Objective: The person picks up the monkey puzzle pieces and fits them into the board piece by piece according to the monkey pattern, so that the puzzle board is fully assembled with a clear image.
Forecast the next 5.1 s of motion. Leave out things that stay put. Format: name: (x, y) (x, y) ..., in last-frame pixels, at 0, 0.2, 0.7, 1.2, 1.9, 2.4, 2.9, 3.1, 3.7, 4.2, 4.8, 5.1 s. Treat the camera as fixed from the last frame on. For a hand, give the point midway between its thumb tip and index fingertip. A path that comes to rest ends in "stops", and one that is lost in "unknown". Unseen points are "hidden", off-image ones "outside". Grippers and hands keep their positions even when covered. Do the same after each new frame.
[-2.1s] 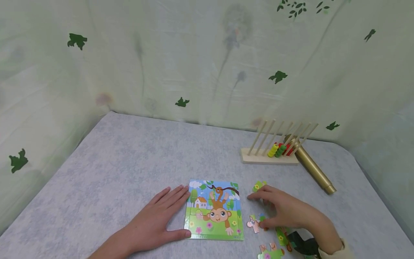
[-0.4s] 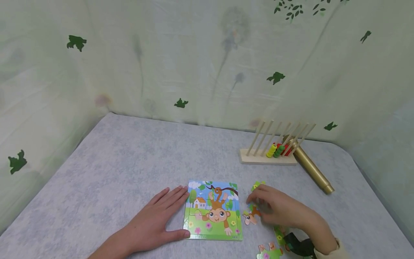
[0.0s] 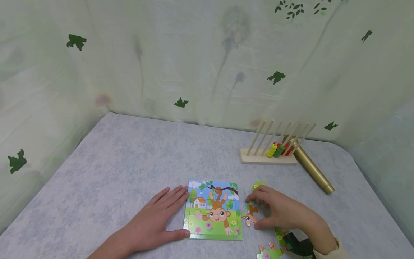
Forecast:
puzzle piece with monkey face: (250, 215) (250, 215) (249, 210) (249, 210) (246, 203) (235, 202) (230, 204) (229, 204) (224, 205) (218, 208) (215, 210) (215, 210)
right hand: (242, 213) (242, 212) (242, 209) (242, 208) (241, 202) (230, 201) (227, 201) (225, 201) (221, 203) (215, 207) (210, 210) (209, 210)

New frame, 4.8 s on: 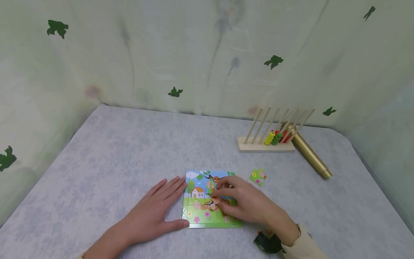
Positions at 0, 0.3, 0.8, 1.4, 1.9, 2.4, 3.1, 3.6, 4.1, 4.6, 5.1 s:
right hand: (208, 202) (207, 202) (206, 202) (206, 202) (206, 202) (206, 202) (208, 203) (212, 200) (222, 194) (231, 190) (244, 191)

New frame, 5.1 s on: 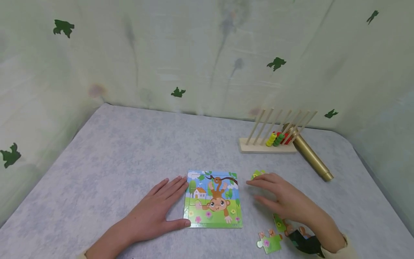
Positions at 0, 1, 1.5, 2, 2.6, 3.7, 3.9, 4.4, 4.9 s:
puzzle piece with monkey eye, ear and tree: hidden (305, 242) (305, 242) (305, 238) (300, 226) (293, 210) (288, 203) (285, 196) (291, 193)
right hand: (246, 191) (263, 207) (281, 222) (285, 218) (282, 208) (280, 209) (278, 202) (269, 192) (282, 193)

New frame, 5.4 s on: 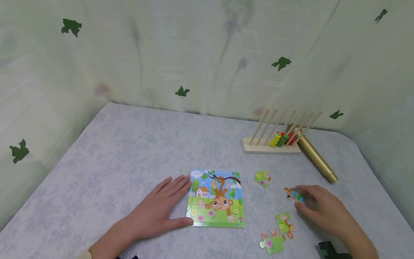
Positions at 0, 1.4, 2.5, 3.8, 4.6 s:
puzzle piece with monkey eye, ear and tree: (294, 195) (265, 188) (237, 193) (231, 201) (231, 200)
right hand: (288, 198) (259, 190) (235, 195) (226, 203) (226, 201)

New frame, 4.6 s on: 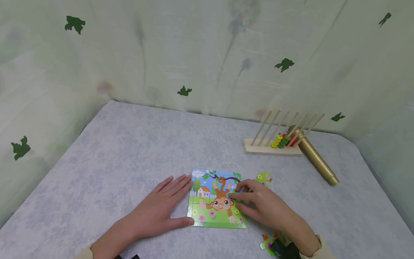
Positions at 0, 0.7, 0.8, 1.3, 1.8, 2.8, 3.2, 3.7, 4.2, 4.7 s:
green corner puzzle piece with flowers: (264, 178) (264, 178) (264, 178) (264, 178) (264, 178) (263, 179) (258, 182) (248, 188) (239, 192) (227, 196)
right hand: (227, 202) (233, 196) (236, 193) (244, 183) (251, 180) (257, 179) (253, 181) (242, 187) (234, 191) (220, 195)

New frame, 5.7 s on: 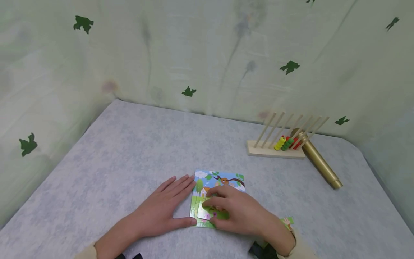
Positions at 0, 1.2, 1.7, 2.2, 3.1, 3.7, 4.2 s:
right hand: (202, 213) (198, 213) (202, 215) (209, 211) (212, 210) (218, 206) (227, 205)

